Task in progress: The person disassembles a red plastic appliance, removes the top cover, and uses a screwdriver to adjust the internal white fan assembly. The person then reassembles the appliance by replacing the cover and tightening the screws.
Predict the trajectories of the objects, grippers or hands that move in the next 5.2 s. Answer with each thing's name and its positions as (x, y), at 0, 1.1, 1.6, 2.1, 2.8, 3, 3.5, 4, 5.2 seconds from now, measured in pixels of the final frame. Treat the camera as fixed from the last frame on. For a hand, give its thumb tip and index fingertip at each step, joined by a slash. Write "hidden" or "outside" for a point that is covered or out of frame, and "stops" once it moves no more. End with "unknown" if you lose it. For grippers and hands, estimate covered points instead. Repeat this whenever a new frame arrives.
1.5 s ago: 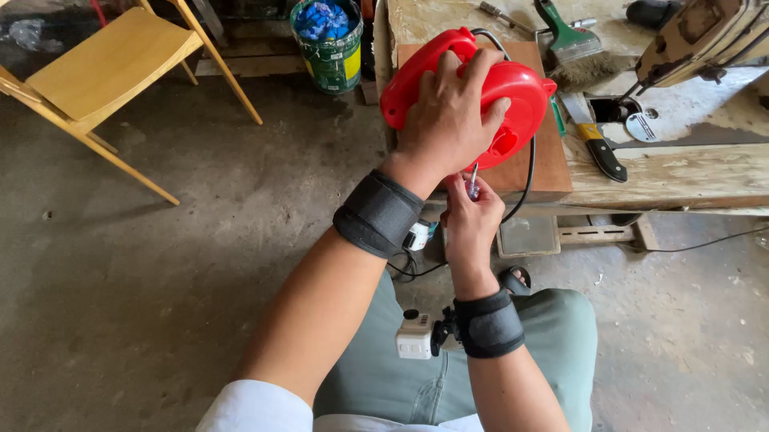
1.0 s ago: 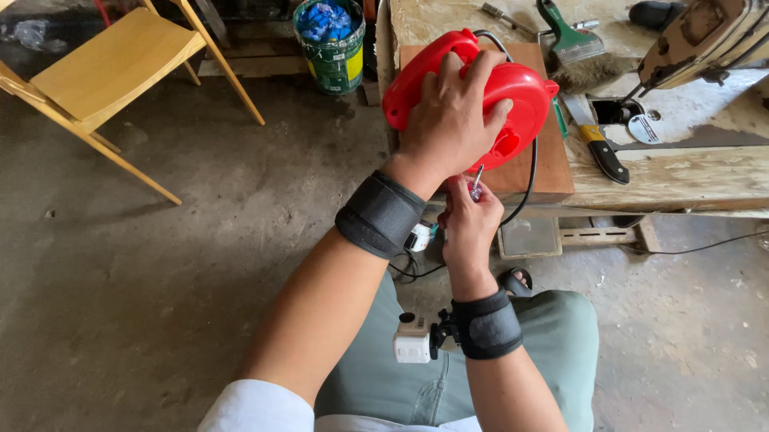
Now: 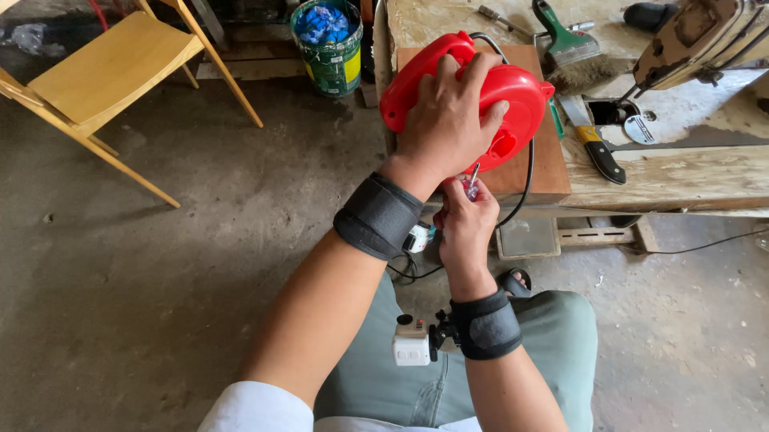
red blower body with white fan: (436, 90) (444, 102) (448, 105) (449, 98) (437, 88) (437, 84) (457, 115) stops
round red plastic cover: (503, 118) (505, 135) (505, 141) (494, 148) (482, 130) (486, 123) (492, 194) (533, 262) (496, 273)
small screwdriver with red and clear handle: (471, 186) (587, 116) (547, 150) (530, 121) (516, 115) (525, 113) (553, 203) (630, 270) (632, 157)
left hand: (505, 106)/(495, 61) (504, 120)/(500, 70) (504, 123)/(502, 74) (508, 123)/(500, 62) (484, 133)/(464, 53) (489, 134)/(460, 49) (460, 209)/(463, 176) (489, 310)/(495, 308) (453, 263)/(454, 232)
right hand: (450, 175)/(450, 186) (577, 120)/(595, 113) (532, 139)/(544, 121) (503, 116)/(519, 87) (501, 118)/(513, 62) (514, 117)/(522, 67) (539, 211)/(545, 181) (605, 262)/(592, 257) (619, 162)/(628, 151)

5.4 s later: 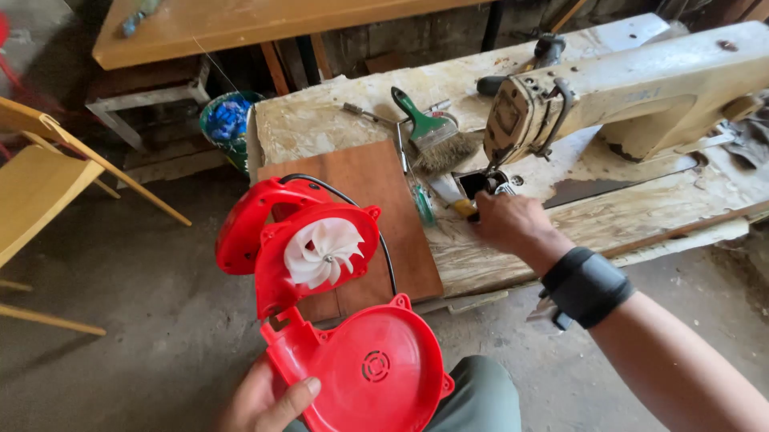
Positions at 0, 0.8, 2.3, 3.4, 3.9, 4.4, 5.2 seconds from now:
round red plastic cover: (373, 370) (401, 329) (364, 345) (355, 347) (351, 354) (339, 339) (386, 372)
small screwdriver with red and clear handle: (479, 233) (444, 207) (381, 196) (311, 309) (388, 230) (391, 276) (399, 387)
small black screw: hidden hidden (420, 364) (408, 356) (404, 364) (395, 351) hidden
left hand: (307, 385)/(316, 337) (358, 336)/(357, 303) (329, 357)/(342, 327) (331, 343)/(345, 320) (313, 354)/(328, 335) (308, 349)/(324, 317) (341, 362)/(358, 338)
right hand: (471, 224)/(487, 208) (456, 217)/(459, 205) (418, 208)/(406, 190) (412, 302)/(404, 285) (433, 228)/(428, 220) (416, 184)/(412, 183) (461, 333)/(458, 301)

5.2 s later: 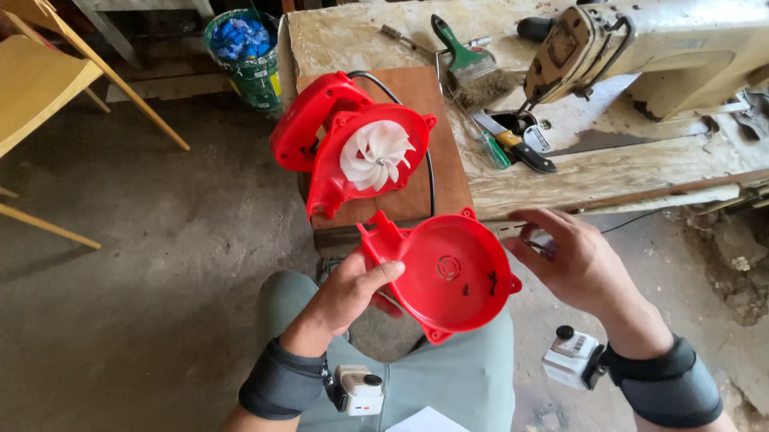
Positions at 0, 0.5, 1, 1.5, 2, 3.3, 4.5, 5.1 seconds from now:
red blower body with white fan: (351, 144) (351, 144) (351, 144) (351, 144) (372, 129) (349, 120) (356, 120) (338, 139)
round red plastic cover: (448, 272) (576, 238) (635, 121) (581, 114) stops
small screwdriver with red and clear handle: (537, 242) (601, 252) (645, 164) (590, 187) (496, 176) (461, 144) stops
metal Y-shaped socket wrench: (435, 54) (435, 54) (435, 54) (435, 54) (435, 54) (432, 49) outside (520, 224)
left hand: (396, 267)/(405, 250) (443, 246)/(439, 226) (424, 244)/(422, 226) (383, 211)/(375, 215) (382, 121)/(372, 66) (377, 108)/(364, 80) (380, 113)/(365, 78) (442, 173)/(437, 114)
right hand: (508, 249)/(505, 221) (578, 249)/(568, 250) (624, 161)/(615, 172) (565, 195)/(569, 180) (485, 183)/(492, 166) (453, 75)/(430, 75) outside (538, 231)/(526, 206)

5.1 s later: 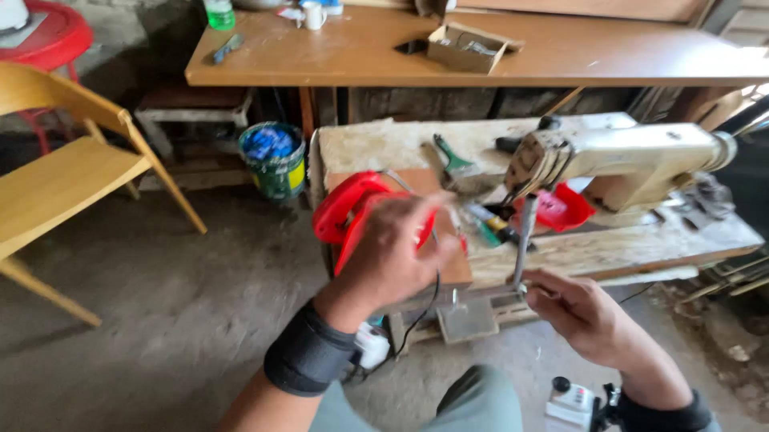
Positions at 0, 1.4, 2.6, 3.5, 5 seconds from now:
red blower body with white fan: (367, 216) (381, 188) (373, 196) (381, 193) (385, 190)
metal Y-shaped socket wrench: (519, 283) (447, 274) (425, 257) (441, 270) (454, 239)
left hand: (454, 240)/(447, 196) (407, 187)/(412, 156) (407, 183)/(382, 167) (396, 200)/(376, 153) (420, 186)/(387, 161)
right hand: (535, 293)/(522, 272) (440, 244)/(436, 237) (423, 247)/(423, 239) (429, 254)/(427, 238) (448, 238)/(447, 235)

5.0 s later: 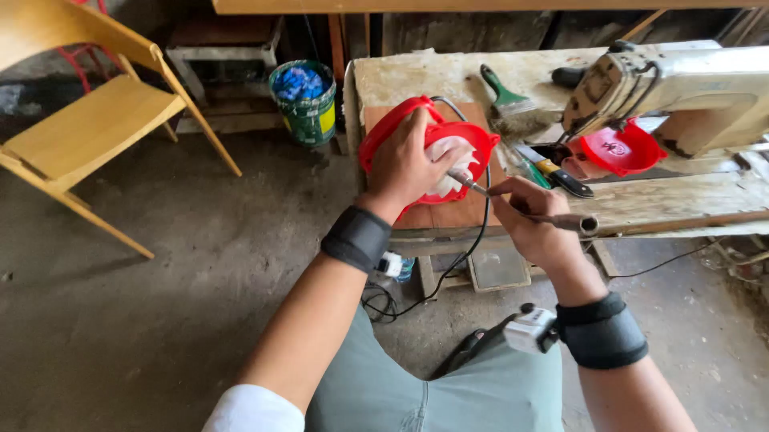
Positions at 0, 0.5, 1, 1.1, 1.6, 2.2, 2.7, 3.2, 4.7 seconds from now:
metal Y-shaped socket wrench: (511, 206) (507, 206) (504, 216) (508, 218) (508, 210) (506, 218) (502, 220) (518, 217) (512, 217)
left hand: (465, 148)/(431, 120) (476, 141)/(446, 121) (474, 143)/(445, 121) (476, 142)/(445, 117) (477, 143)/(447, 120) (473, 141)/(445, 121) (474, 143)/(445, 109) stops
right hand: (492, 205)/(491, 202) (497, 204)/(496, 199) (491, 214)/(484, 198) (498, 221)/(488, 203) (496, 213)/(491, 199) (490, 216)/(486, 202) (493, 214)/(486, 199) (502, 210)/(502, 204) (498, 210)/(494, 204)

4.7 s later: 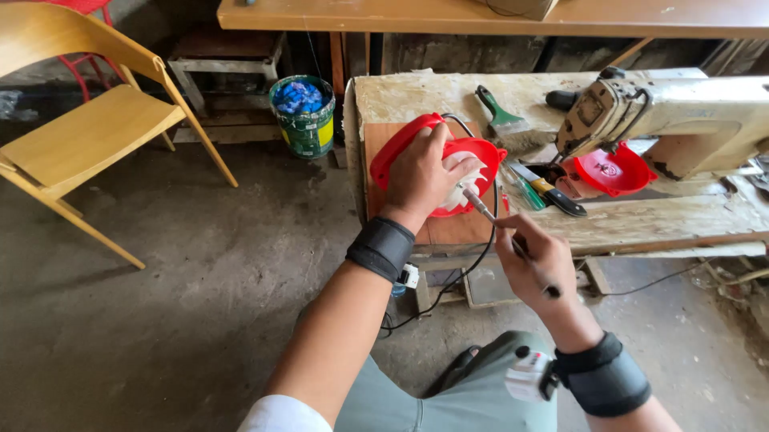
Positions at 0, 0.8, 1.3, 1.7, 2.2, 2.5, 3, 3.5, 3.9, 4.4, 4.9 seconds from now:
red blower body with white fan: (436, 166) (437, 166) (436, 168) (439, 177) (448, 180) (447, 182) (461, 184) stops
metal Y-shaped socket wrench: (514, 240) (515, 238) (514, 245) (513, 253) (515, 263) (520, 274) (517, 280) (522, 265) (528, 271) (539, 275) (523, 261)
left hand: (477, 161)/(448, 134) (476, 160)/(448, 125) (476, 162)/(449, 136) (482, 167)/(454, 144) (490, 174)/(460, 147) (492, 176)/(458, 153) (503, 180)/(469, 155) stops
right hand: (500, 232)/(497, 226) (493, 226)/(491, 223) (499, 246)/(491, 227) (500, 249)/(497, 227) (503, 260)/(506, 239) (506, 266)/(509, 245) (505, 269)/(502, 255) (503, 251)/(498, 241) (512, 270)/(505, 245) (522, 267)/(523, 251) (512, 248)/(505, 239)

